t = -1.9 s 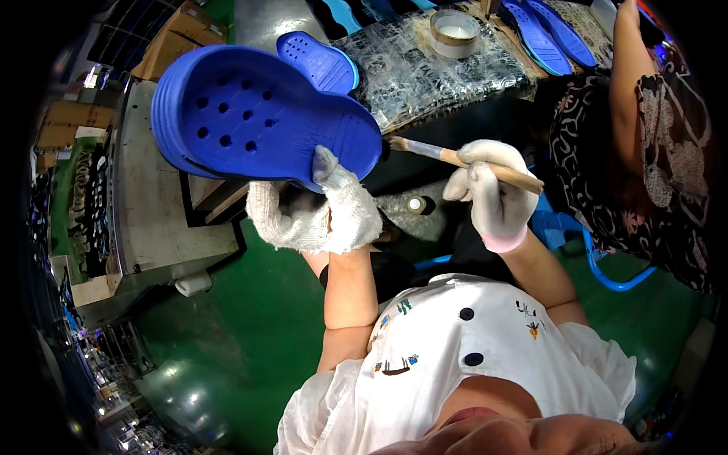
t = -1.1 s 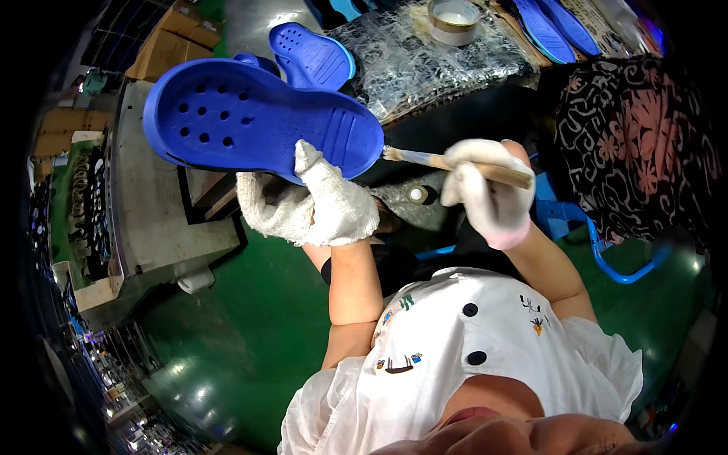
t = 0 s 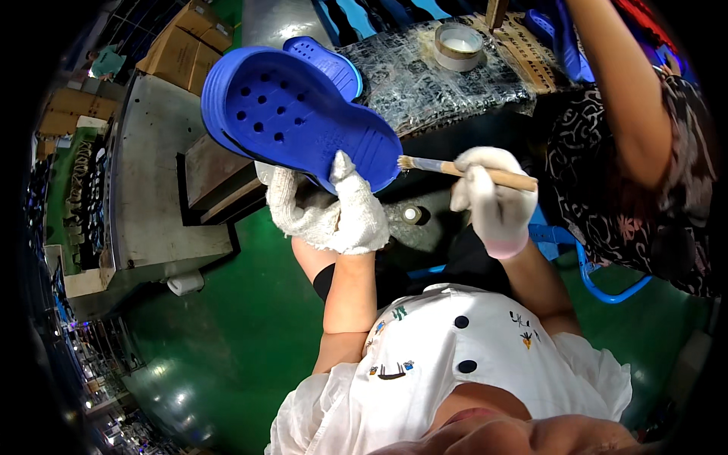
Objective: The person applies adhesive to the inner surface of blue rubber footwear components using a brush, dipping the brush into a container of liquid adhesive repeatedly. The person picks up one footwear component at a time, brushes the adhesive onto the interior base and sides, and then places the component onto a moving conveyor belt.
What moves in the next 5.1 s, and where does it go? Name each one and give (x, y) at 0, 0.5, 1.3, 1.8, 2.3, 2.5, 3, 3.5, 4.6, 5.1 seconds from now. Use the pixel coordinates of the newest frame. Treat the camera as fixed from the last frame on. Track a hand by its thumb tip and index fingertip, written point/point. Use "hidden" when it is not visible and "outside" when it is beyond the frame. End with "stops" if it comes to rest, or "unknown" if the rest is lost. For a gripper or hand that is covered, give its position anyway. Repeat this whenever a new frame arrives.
wooden-handled brush: (468, 172) (471, 177) (475, 194) (499, 168) (482, 25) (475, 26) (483, 28) (514, 152) (469, 181) (472, 182)
blue rubber shoe sole: (303, 119) (291, 123) (534, 88) (546, 64) stops
blue rubber shoe sole: (326, 66) (326, 66) (326, 66) (326, 66) (315, 97) (312, 106) (316, 108) (285, 138) (317, 165) (313, 161)
left hand: (335, 153)/(299, 148) (324, 151)/(284, 147) (535, 81)/(518, 70) (372, 105)/(347, 91) (312, 157)/(313, 159) (298, 161)/(302, 163) (311, 152)/(300, 145) (353, 135)/(307, 136) (383, 169)/(347, 156) (380, 168)/(345, 155)
right hand: (466, 170)/(458, 165) (472, 172)/(461, 170) (465, 193)/(463, 193) (511, 171)/(503, 165) (475, 13)/(483, 22) (467, 15)/(476, 23) (476, 11)/(481, 18) (522, 150)/(518, 142) (461, 176)/(462, 174) (474, 176)/(467, 172)

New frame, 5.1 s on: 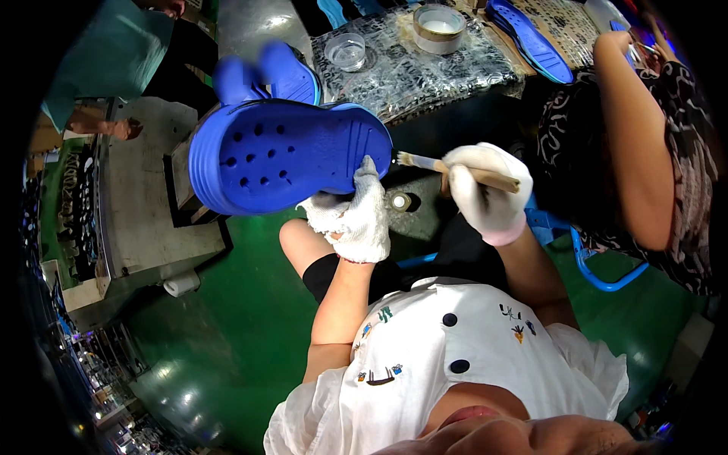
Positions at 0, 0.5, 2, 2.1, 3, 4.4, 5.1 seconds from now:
wooden-handled brush: (456, 171) (468, 168) (459, 194) (461, 190) (441, 182) (436, 170) (461, 171)
blue rubber shoe sole: (290, 156) (327, 122) (535, 58) (542, 49) (532, 42) (532, 42) hidden
blue rubber shoe sole: (238, 82) (238, 82) (238, 82) (238, 82) (244, 103) (260, 141) (267, 134)
left hand: (361, 158)/(322, 147) (380, 154)/(359, 128) (547, 94)/(538, 90) (552, 82)/(544, 80) (238, 119)/(233, 124) (332, 166)/(295, 159) (329, 164)/(297, 155)
right hand: (459, 164)/(450, 161) (462, 162)/(458, 160) (455, 195)/(455, 182) (455, 194)/(455, 181) (440, 193)/(440, 180) (438, 169)/(436, 160) (458, 164)/(453, 162)

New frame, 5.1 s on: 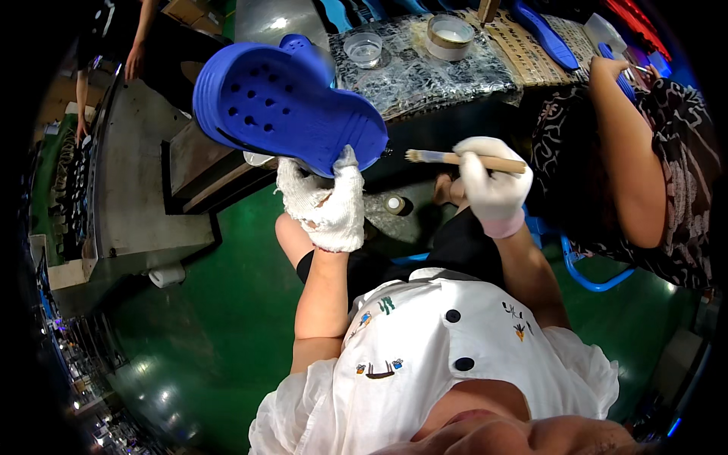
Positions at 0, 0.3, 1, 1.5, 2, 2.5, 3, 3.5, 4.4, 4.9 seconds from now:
wooden-handled brush: (465, 160) (460, 186) (441, 194) (449, 191) (477, 171) (459, 181) (456, 183) (468, 185) (478, 177) (472, 169)
blue rubber shoe sole: (290, 110) (407, 87) (533, 53) stops
blue rubber shoe sole: (307, 55) (307, 55) (307, 55) (318, 120) (295, 124) (319, 126) (312, 133) (308, 141) (303, 138) (315, 126)
left hand: (344, 146)/(313, 136) (418, 127)/(401, 112) (375, 98)/(370, 81) (321, 149)/(314, 146) (352, 153)/(313, 133) (379, 153)/(333, 134) (377, 152)/(337, 138) (383, 157)/(332, 141) (377, 153)/(327, 139) (384, 147)/(332, 131)
right hand: (463, 155)/(459, 152) (458, 181)/(456, 183) (445, 186)/(443, 188) (448, 184)/(449, 192) (482, 170)/(478, 164) (457, 179)/(458, 173) (449, 181)/(449, 176) (455, 181)/(456, 180) (473, 170)/(470, 167) (474, 167)/(475, 166)

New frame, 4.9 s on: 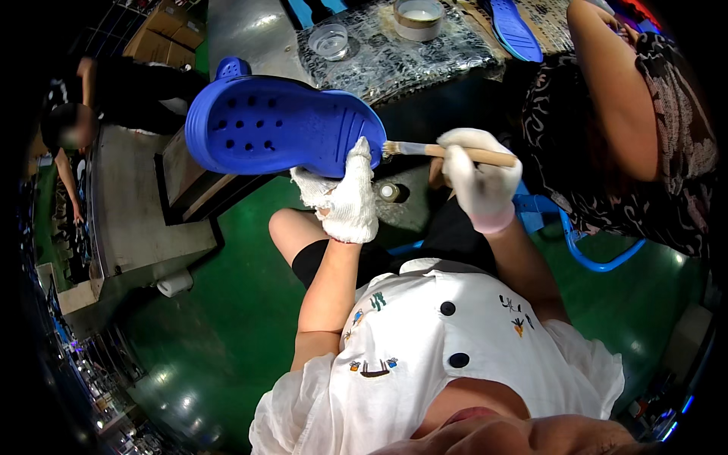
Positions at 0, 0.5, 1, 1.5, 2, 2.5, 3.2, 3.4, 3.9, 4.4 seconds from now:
wooden-handled brush: (449, 152) (448, 165) (447, 170) (441, 172) (449, 153) (446, 140) (449, 152) (446, 148) (460, 159) (465, 153)
blue rubber shoe sole: (286, 126) (464, 85) (516, 22) stops
blue rubber shoe sole: (233, 68) (233, 68) (233, 68) (236, 95) (191, 130) (271, 112) (263, 118) (269, 118) stops
left hand: (358, 139)/(304, 129) (475, 120)/(458, 108) (514, 61)/(506, 48) (230, 111)/(223, 128) (233, 134)/(222, 138) (348, 126)/(302, 125) (336, 128)/(294, 128) (341, 132)/(298, 127) stops
right hand: (452, 150)/(452, 150) (449, 166)/(450, 169) (447, 163)/(447, 166) (445, 163)/(442, 168) (456, 150)/(454, 146) (449, 146)/(450, 134) (450, 155)/(452, 151) (449, 151)/(449, 145) (455, 163)/(456, 155) (461, 152)/(461, 145)

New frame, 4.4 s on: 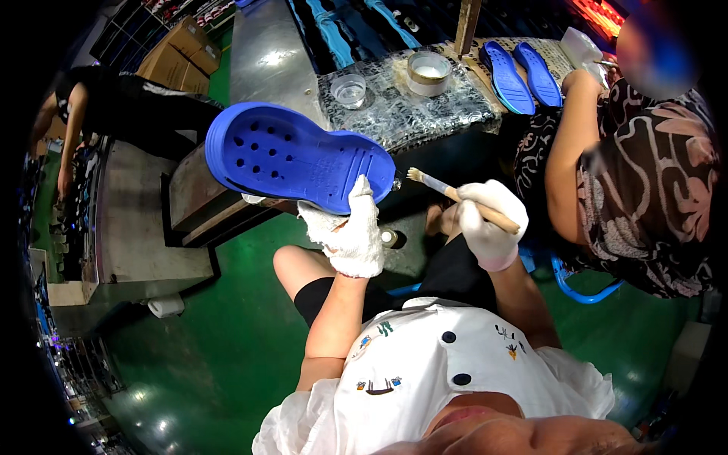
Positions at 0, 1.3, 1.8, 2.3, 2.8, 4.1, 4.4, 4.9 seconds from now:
wooden-handled brush: (463, 200) hidden (436, 224) (435, 225) (431, 229) (443, 68) (449, 65) (448, 143)
blue rubber shoe sole: (300, 157) (492, 155) (505, 84) (511, 79) stops
left hand: (358, 181)/(320, 170) (492, 180)/(482, 184) (519, 109)/(505, 116) (399, 157)/(402, 153) (268, 135)/(273, 137) (283, 150)/(282, 147) stops
right hand: (459, 200)/(459, 193) (431, 224)/(434, 211) (430, 223)/(431, 223) (431, 221)/(435, 226) (431, 225)/(434, 223) (448, 84)/(451, 66) (454, 88)/(456, 71) (452, 196)/(452, 177)

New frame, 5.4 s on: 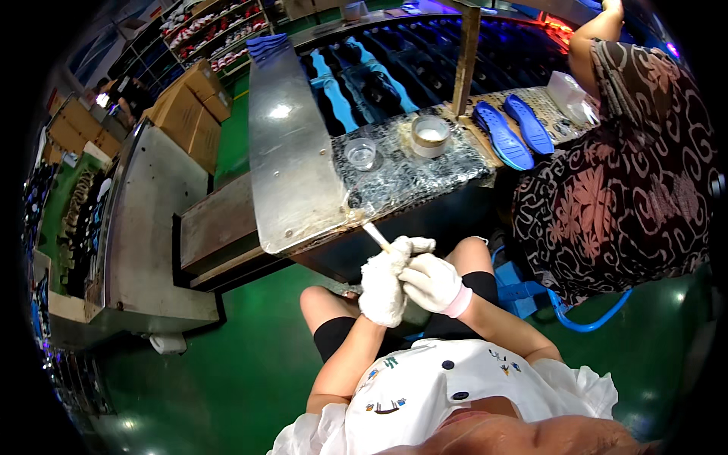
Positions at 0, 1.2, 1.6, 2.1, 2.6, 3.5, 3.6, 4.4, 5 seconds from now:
wooden-handled brush: (382, 241) (390, 266) (384, 266) (371, 266) (370, 264) (367, 263) (366, 263) (367, 263) (318, 293)
round adhesive container: (430, 135) (430, 135) (430, 135) (429, 136) (431, 136) (428, 138) (428, 138) (440, 124) (433, 160)
left hand: (398, 240)/(422, 245) (406, 272)/(409, 284) (399, 273)/(403, 285) (388, 270)/(392, 282) (385, 268)/(390, 280) (383, 268)/(387, 279) (383, 268)/(387, 279) (383, 268)/(387, 280) (335, 296)/(346, 304)
right hand: (407, 288)/(399, 274) (650, 405)/(619, 408) (492, 221)/(479, 220) (437, 122)/(441, 114) (441, 123)/(445, 120) (440, 122)/(443, 120) (440, 122)/(443, 120) (455, 110)/(454, 106) (446, 137)/(445, 131)

